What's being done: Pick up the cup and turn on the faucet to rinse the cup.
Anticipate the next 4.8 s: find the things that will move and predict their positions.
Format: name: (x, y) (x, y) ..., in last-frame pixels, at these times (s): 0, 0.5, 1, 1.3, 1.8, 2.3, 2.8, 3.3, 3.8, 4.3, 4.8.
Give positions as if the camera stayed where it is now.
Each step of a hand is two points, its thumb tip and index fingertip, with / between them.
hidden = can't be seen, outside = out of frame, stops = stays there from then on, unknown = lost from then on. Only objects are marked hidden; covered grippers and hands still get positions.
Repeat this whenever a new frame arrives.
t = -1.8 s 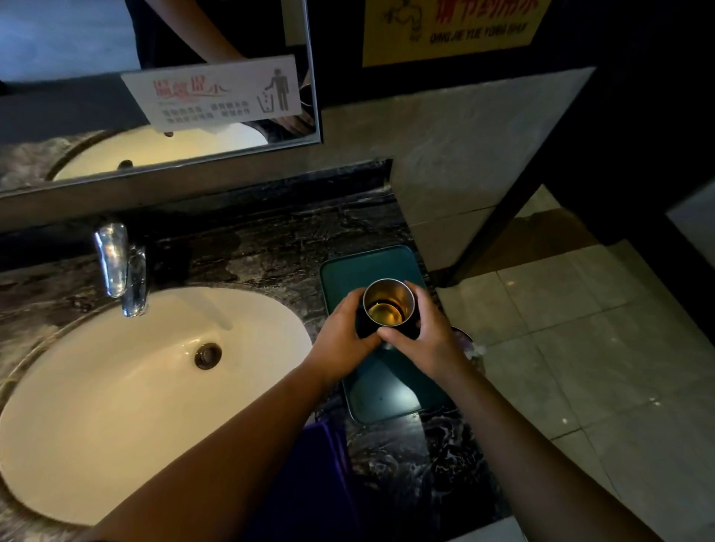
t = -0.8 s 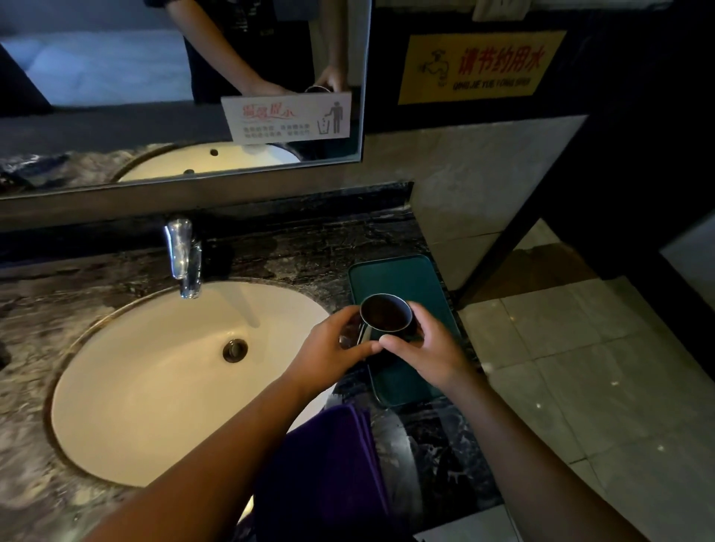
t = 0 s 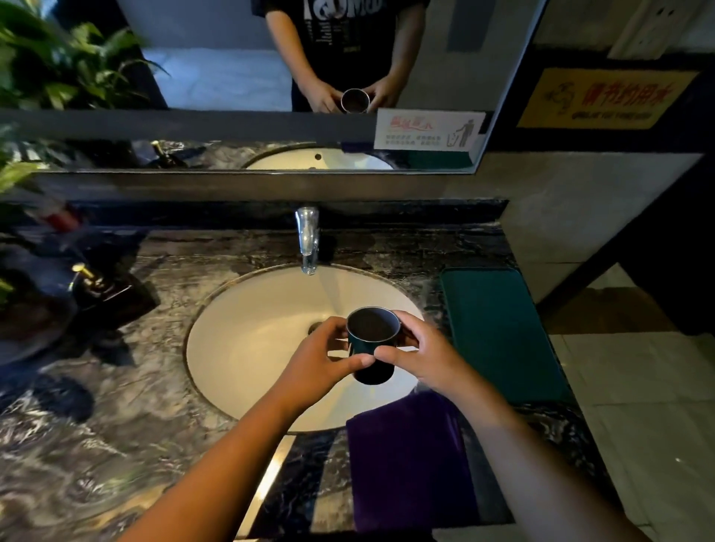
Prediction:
dark green metal cup: (373, 344) (320, 343) (307, 329) (306, 317) (312, 313) (311, 301) (315, 293) stops
left hand: (374, 352)/(359, 323) (320, 352)/(315, 319) (303, 338)/(303, 305) (303, 327)/(302, 298) (309, 319)/(311, 295) (291, 264)/(291, 256) (302, 250)/(307, 255) (301, 248)/(308, 250) (300, 239)/(307, 243) (299, 238)/(306, 242) (289, 277)/(290, 271)
right hand: (372, 345)/(371, 315) (316, 345)/(322, 316) (303, 335)/(309, 309) (303, 323)/(309, 298) (312, 319)/(316, 300) (308, 306)/(315, 288) (314, 300)/(319, 280) stops

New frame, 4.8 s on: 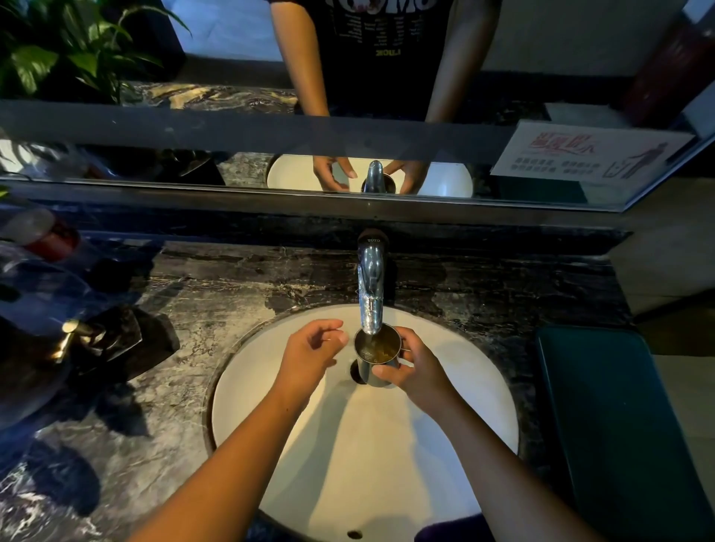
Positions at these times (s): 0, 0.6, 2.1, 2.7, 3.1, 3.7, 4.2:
dark green metal cup: (378, 354) (380, 356) (375, 361) (385, 371) (387, 361) (390, 346) (395, 343)
left hand: (345, 335)/(345, 325) (372, 357)/(378, 335) (360, 365)/(364, 339) (357, 365)/(364, 355) (359, 367)/(366, 354) (366, 363)/(376, 347) (373, 361)/(379, 349)
right hand: (375, 371)/(380, 334) (382, 371)/(382, 337) (367, 371)/(372, 339) (368, 362)/(379, 345) (368, 367)/(380, 338) (375, 363)/(384, 323) (377, 358)/(390, 317)

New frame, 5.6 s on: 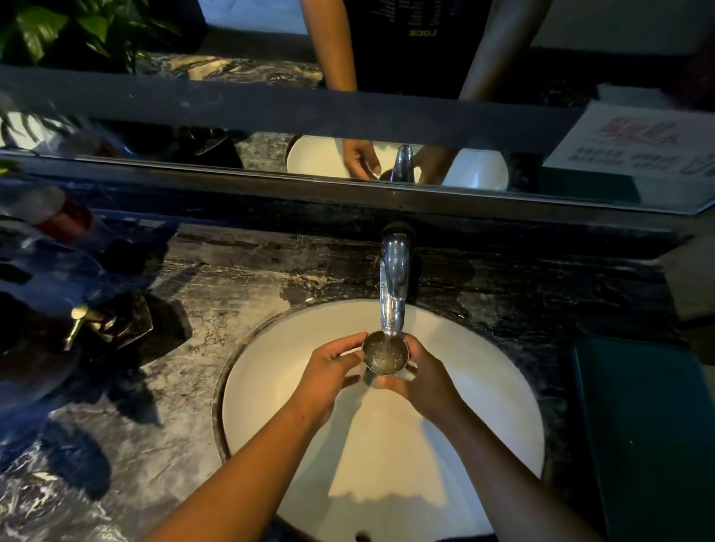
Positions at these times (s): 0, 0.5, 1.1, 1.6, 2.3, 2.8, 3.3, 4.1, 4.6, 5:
dark green metal cup: (384, 358) (389, 357) (387, 360) (388, 359) (391, 373) (387, 381) (384, 386) (376, 347) (375, 353) (371, 363)
left hand: (360, 356)/(372, 337) (362, 353)/(360, 334) (360, 352)/(360, 336) (367, 357)/(367, 338) (371, 342)/(383, 347) (371, 349)/(378, 366) (368, 356)/(372, 375) (374, 330)/(384, 335) (365, 337)/(375, 343) (357, 342)/(377, 345)
right hand: (372, 382)/(384, 337) (381, 380)/(390, 344) (374, 382)/(385, 343) (376, 382)/(383, 345) (387, 350)/(389, 346) (382, 351)/(387, 357) (378, 355)/(379, 370) (367, 319)/(379, 324) (386, 331)/(373, 337) (366, 332)/(371, 338)

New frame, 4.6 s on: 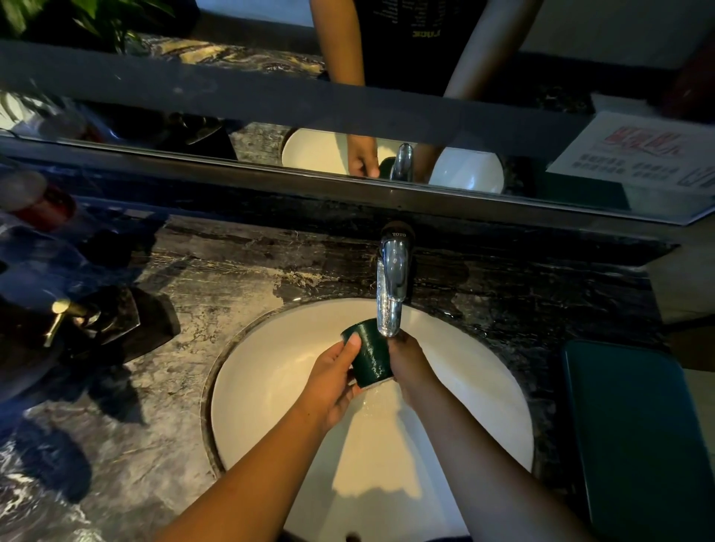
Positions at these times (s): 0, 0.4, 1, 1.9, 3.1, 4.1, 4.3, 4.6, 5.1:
dark green metal cup: (369, 353) (365, 363) (369, 364) (373, 369) (371, 359) (371, 360) stops
left hand: (360, 337)/(369, 342) (351, 341)/(371, 345) (355, 329)/(377, 344) (364, 331)/(382, 356) (351, 327)/(377, 343) (372, 321)/(383, 344) (358, 328)/(384, 340) (352, 330)/(368, 357) (359, 326)/(378, 354)
right hand: (380, 331)/(367, 337) (361, 331)/(365, 338) (382, 337)/(369, 340) (378, 331)/(374, 347) (373, 325)/(372, 330) (375, 328)/(362, 338) (388, 332)/(364, 341) (374, 329)/(372, 342) (377, 331)/(373, 342)

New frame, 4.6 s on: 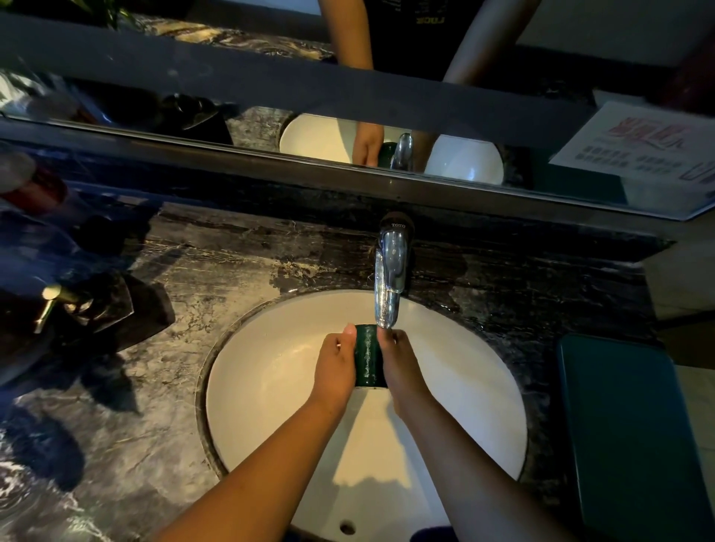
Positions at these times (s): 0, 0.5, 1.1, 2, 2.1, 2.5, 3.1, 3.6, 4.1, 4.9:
left hand: (348, 321)/(364, 348) (356, 318)/(375, 346) (351, 313)/(365, 341) (345, 319)/(370, 338) (351, 311)/(374, 334) (357, 315)/(378, 333) (352, 312)/(374, 338) (353, 318)/(379, 333) (357, 324)/(374, 349) (347, 324)/(380, 344)
right hand: (371, 321)/(369, 334) (374, 323)/(369, 334) (374, 320)/(379, 330) (371, 312)/(358, 331) (365, 311)/(365, 325) (374, 316)/(356, 327) (369, 318)/(374, 327) (383, 323)/(367, 325) (373, 320)/(370, 327) (388, 330)/(364, 334)

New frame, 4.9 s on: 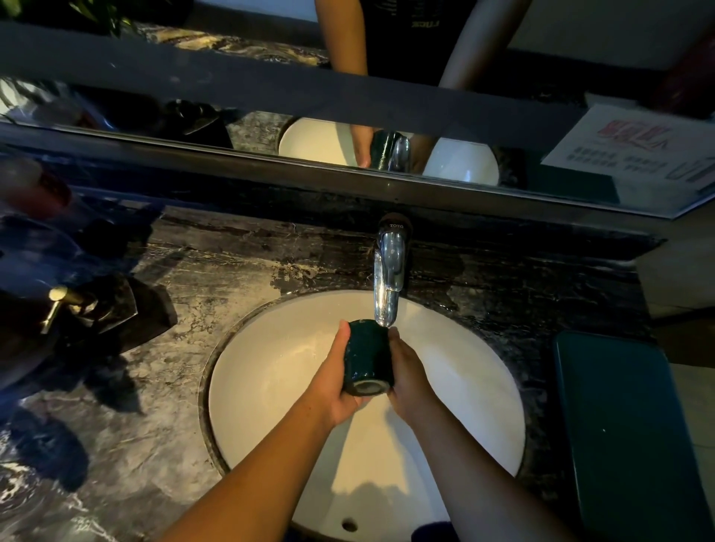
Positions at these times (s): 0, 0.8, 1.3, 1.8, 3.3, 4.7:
dark green metal cup: (368, 356) (367, 364) (351, 358) (355, 344) (354, 365) (384, 416)
left hand: (347, 323)/(380, 343) (374, 383)/(362, 327) (342, 363)/(341, 344) (348, 346)/(350, 344) (363, 360)/(346, 347) (360, 410)/(391, 419)
right hand: (387, 329)/(364, 334) (360, 399)/(365, 351) (362, 356)/(375, 328) (414, 338)/(367, 334) (356, 387)/(368, 350) (364, 441)/(389, 393)

